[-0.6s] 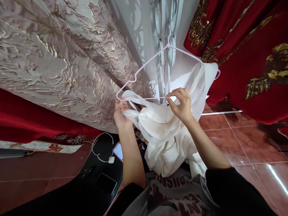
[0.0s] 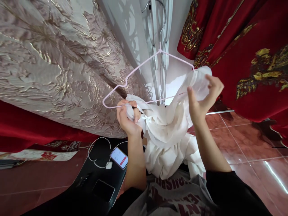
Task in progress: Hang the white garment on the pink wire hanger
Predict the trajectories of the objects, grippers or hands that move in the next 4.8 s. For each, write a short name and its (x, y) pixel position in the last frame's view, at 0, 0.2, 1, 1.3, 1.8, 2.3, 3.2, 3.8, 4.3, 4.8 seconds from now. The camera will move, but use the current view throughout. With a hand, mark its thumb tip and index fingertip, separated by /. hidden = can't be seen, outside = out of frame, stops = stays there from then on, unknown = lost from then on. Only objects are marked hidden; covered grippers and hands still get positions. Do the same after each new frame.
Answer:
white garment: (167, 127) (168, 129) (167, 129) (170, 127) (169, 135) (165, 134) (175, 129) (176, 127) (169, 130) (167, 123)
left hand: (126, 104)/(128, 105) (127, 104)/(130, 104) (127, 105)/(130, 106) (124, 103)/(127, 104) (135, 104)/(135, 104) (113, 103)/(111, 99) (134, 83)/(132, 82) (132, 82)/(135, 82) (139, 84)/(133, 89) (134, 94)/(126, 87)
right hand: (187, 89)/(200, 77) (188, 83)/(207, 71) (199, 75)/(204, 73) (237, 60)/(244, 56) (181, 100)/(174, 95) (176, 96)/(177, 100) (228, 75)/(235, 61) (224, 64)/(222, 54) (205, 61)/(196, 67) (207, 47)/(203, 56)

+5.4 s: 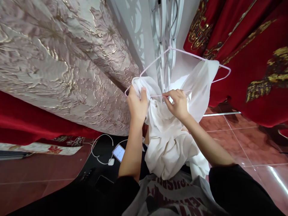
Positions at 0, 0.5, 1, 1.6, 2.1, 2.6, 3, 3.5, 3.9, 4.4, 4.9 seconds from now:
white garment: (170, 129) (171, 129) (167, 129) (171, 129) (172, 130) (175, 128) (168, 135) (167, 133) (169, 133) (178, 128) (171, 128)
left hand: (144, 88)/(141, 85) (143, 89)/(144, 88) (113, 104)/(118, 107) (123, 101)/(128, 102) (120, 100)/(126, 101) (112, 97)/(119, 96) (120, 98)/(126, 99) (120, 85)/(133, 88) unknown
right hand: (164, 96)/(163, 97) (164, 99)/(163, 100) (165, 99)/(164, 100) (202, 88)/(198, 84) (212, 55)/(202, 76) (261, 78)/(236, 87) (182, 90)/(187, 101) (180, 95)/(188, 104) (188, 96)/(191, 105) (233, 63)/(227, 67) unknown

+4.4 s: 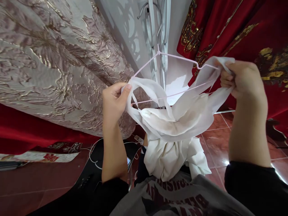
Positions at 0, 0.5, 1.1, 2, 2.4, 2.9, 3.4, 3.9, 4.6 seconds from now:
white garment: (173, 129) (167, 130) (164, 130) (164, 133) (165, 133) (163, 134) (167, 131) (169, 129) (165, 136)
pink wire hanger: (159, 53) (160, 54) (159, 54) (159, 54) (161, 53) (158, 54) (160, 54) (160, 54) (165, 53)
left hand: (131, 86)/(133, 91) (128, 83)/(130, 92) (141, 100)/(134, 95) (143, 98)/(137, 97) (124, 95)/(126, 95) (124, 108)/(131, 109) (125, 107)/(131, 112) (126, 108)/(130, 111) (133, 110)/(136, 109)

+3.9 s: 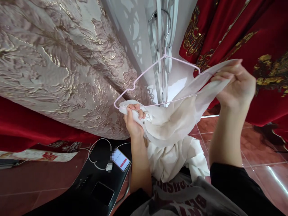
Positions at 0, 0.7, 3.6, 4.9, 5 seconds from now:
white garment: (172, 129) (168, 136) (166, 130) (165, 132) (168, 130)
left hand: (130, 107)/(134, 110) (137, 109)/(140, 109) (148, 94)/(132, 83) (133, 108)/(135, 103) (132, 105)/(139, 108)
right hand: (233, 65)/(238, 65) (175, 97)/(181, 106) (160, 98)/(159, 97) (161, 109)/(155, 105) (175, 108)/(170, 100)

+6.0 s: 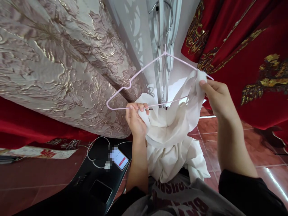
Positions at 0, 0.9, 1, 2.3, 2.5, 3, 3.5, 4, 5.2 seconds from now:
white garment: (169, 131) (172, 128) (172, 129) (167, 135) (171, 134) (178, 128) (171, 129) (168, 128) (165, 129)
left hand: (131, 104)/(137, 110) (130, 104)/(137, 111) (130, 105)/(137, 111) (140, 83)/(146, 81) (137, 82)/(144, 82) (139, 83)/(144, 83) (141, 82)/(137, 80) (135, 98)/(131, 90) (144, 94)/(143, 92)
right hand: (200, 81)/(199, 93) (238, 67)/(242, 73) (246, 79)/(243, 85) (183, 96)/(179, 104) (219, 85)/(207, 87) (220, 61)/(230, 77) (208, 66)/(209, 69) (172, 92)/(169, 86) (166, 103)/(162, 103)

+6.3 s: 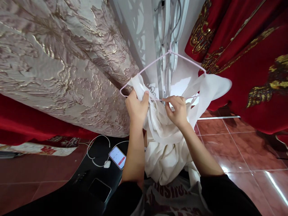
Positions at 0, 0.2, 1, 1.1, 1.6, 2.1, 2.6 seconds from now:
left hand: (147, 93)/(143, 97) (144, 95)/(140, 104) (105, 70)/(132, 75) (102, 75)/(119, 76) (119, 99)/(121, 95) (124, 98)/(126, 102) (122, 98)/(125, 101)
right hand: (169, 104)/(163, 102) (168, 104)/(163, 103) (167, 105)/(161, 104) (166, 105)/(160, 104) (169, 105)/(163, 104) (205, 83)/(202, 83) (206, 80)/(205, 86)

